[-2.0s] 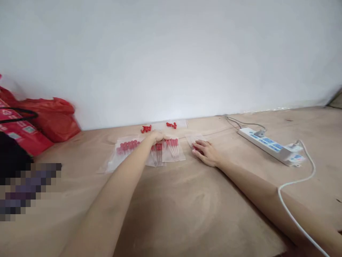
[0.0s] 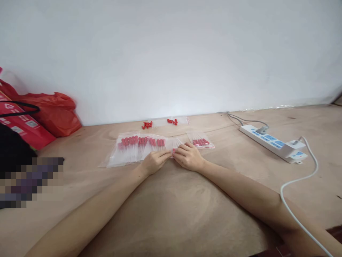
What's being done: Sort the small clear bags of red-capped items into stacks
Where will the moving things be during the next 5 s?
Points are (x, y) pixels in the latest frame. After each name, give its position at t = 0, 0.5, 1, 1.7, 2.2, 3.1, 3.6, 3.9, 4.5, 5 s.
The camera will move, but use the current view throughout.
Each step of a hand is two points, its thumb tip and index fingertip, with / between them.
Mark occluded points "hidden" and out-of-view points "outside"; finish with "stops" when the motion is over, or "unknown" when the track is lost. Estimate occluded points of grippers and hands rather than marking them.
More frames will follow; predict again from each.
clear bag of red-capped droppers: (179, 146) (180, 147) (178, 148) (179, 147) (174, 147) (178, 142) (183, 139) stops
clear bag of red-capped droppers: (159, 144) (159, 144) (159, 144) (159, 144) (159, 144) (159, 144) (158, 148) (158, 140) (165, 150) (165, 150)
left hand: (169, 157)/(173, 157) (168, 159)/(174, 159) (166, 160)/(173, 160) (175, 158)/(178, 158) (169, 156)/(169, 157) (168, 149)/(165, 139) (159, 144)/(153, 135) (162, 136)/(159, 133) (162, 155)/(163, 152) (157, 160)/(161, 158)
right hand: (174, 156)/(175, 157) (177, 157)/(178, 159) (186, 155)/(183, 156) (183, 156)/(181, 156) (191, 155)/(189, 153) (187, 145)/(185, 146) (190, 144)/(190, 143) (179, 142)/(179, 135) (178, 152)/(170, 148) (178, 156)/(176, 158)

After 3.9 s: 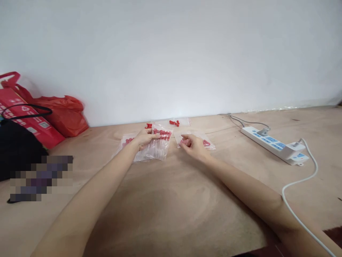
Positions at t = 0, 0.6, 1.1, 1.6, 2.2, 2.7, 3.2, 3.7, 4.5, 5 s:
clear bag of red-capped droppers: (160, 141) (167, 150) (167, 149) (167, 148) (167, 148) (166, 148) (165, 148) (165, 149) (168, 141) (175, 140)
left hand: (164, 137)/(161, 134) (164, 155)/(165, 152) (159, 159)/(163, 157) (159, 159)/(161, 158) (159, 160)/(161, 159) (159, 160)/(162, 159) (158, 160)/(160, 160) (156, 160)/(158, 161) (166, 143)/(168, 138) (164, 145)/(162, 139)
right hand: (180, 143)/(181, 136) (179, 152)/(172, 148) (179, 156)/(177, 158) (181, 153)/(179, 154) (181, 153)/(180, 154) (164, 157)/(165, 159) (167, 156)/(169, 158) (176, 152)/(179, 154) (188, 152)/(188, 148) (190, 152)/(190, 152)

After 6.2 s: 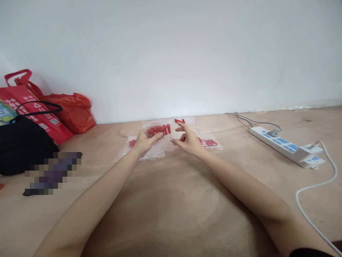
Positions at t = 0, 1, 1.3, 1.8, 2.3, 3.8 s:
clear bag of red-capped droppers: (159, 134) (170, 149) (170, 148) (169, 148) (169, 148) (171, 150)
left hand: (164, 133)/(163, 128) (164, 158)/(167, 157) (161, 158)/(164, 156) (159, 160)/(163, 159) (159, 158)/(163, 156) (163, 159)/(167, 158)
right hand: (173, 141)/(175, 129) (182, 153)/(180, 156) (182, 153)/(180, 155) (183, 152)/(180, 154) (184, 151)/(184, 153) (171, 156)/(172, 156)

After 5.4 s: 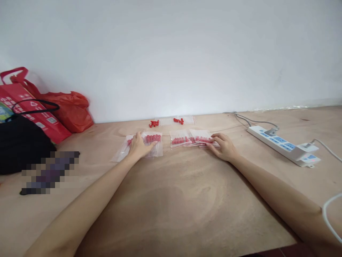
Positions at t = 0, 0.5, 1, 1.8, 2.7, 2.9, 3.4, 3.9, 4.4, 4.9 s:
clear bag of red-capped droppers: (153, 144) (152, 140) (159, 139) (166, 150) (164, 150) (164, 150) (164, 150) (163, 150) (162, 150) (165, 148)
left hand: (156, 143)/(144, 132) (159, 140)/(153, 138) (165, 142)/(164, 137) (165, 158)/(169, 152) (154, 162)/(157, 160) (154, 162)/(157, 160) (160, 159)/(164, 157) (166, 160)/(170, 158) (166, 159)/(169, 158) (164, 157)/(164, 157)
right hand: (209, 147)/(210, 144) (201, 148)/(201, 147) (165, 146)/(166, 142) (179, 154)/(177, 156) (179, 155)/(179, 157) (179, 155)/(180, 158) (176, 158)/(178, 160) (173, 157)/(172, 158) (173, 157)/(171, 157) (175, 154)/(174, 156)

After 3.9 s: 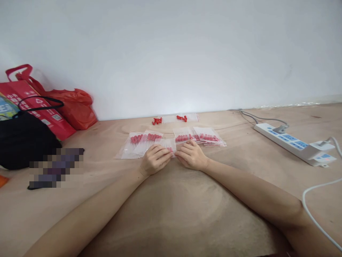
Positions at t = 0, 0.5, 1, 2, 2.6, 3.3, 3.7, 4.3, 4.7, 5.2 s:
clear bag of red-capped droppers: (167, 147) (166, 146) (169, 145) (169, 145) (168, 145) (167, 137) stops
clear bag of red-capped droppers: (152, 140) (152, 140) (152, 140) (152, 140) (152, 140) (150, 144) (148, 144) (139, 140) (152, 122) (179, 144)
left hand: (170, 157)/(174, 155) (170, 156)/(173, 155) (168, 154)/(168, 154) (162, 154)/(163, 153) (168, 154)/(170, 148) (156, 135)/(149, 128) (157, 135)/(148, 126) (141, 126)/(138, 126) (145, 109)/(145, 110) (171, 150)/(176, 148)
right hand: (178, 154)/(176, 155) (177, 154)/(175, 154) (179, 151)/(178, 153) (176, 150)/(174, 152) (178, 150)/(173, 152) (192, 155)/(188, 155) (192, 155)/(187, 155) (192, 155)/(188, 154) (175, 144)/(178, 131) (184, 146)/(181, 142)

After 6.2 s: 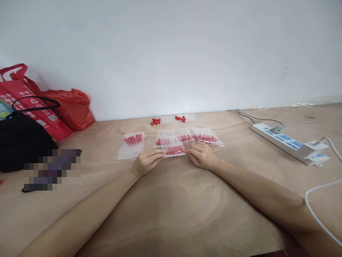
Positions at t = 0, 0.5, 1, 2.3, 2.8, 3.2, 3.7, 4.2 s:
left hand: (162, 157)/(165, 157) (163, 156)/(166, 156) (176, 154)/(179, 153) (168, 155)/(172, 153) (168, 155)/(172, 154) (167, 155)/(171, 156) (164, 155)/(168, 156) (168, 146)/(167, 139)
right hand: (188, 153)/(186, 155) (186, 153)/(184, 153) (183, 153)/(181, 152) (187, 150)/(187, 152) (174, 153)/(173, 153) (178, 152)/(178, 153) (187, 151)/(191, 152) (182, 156)/(187, 154)

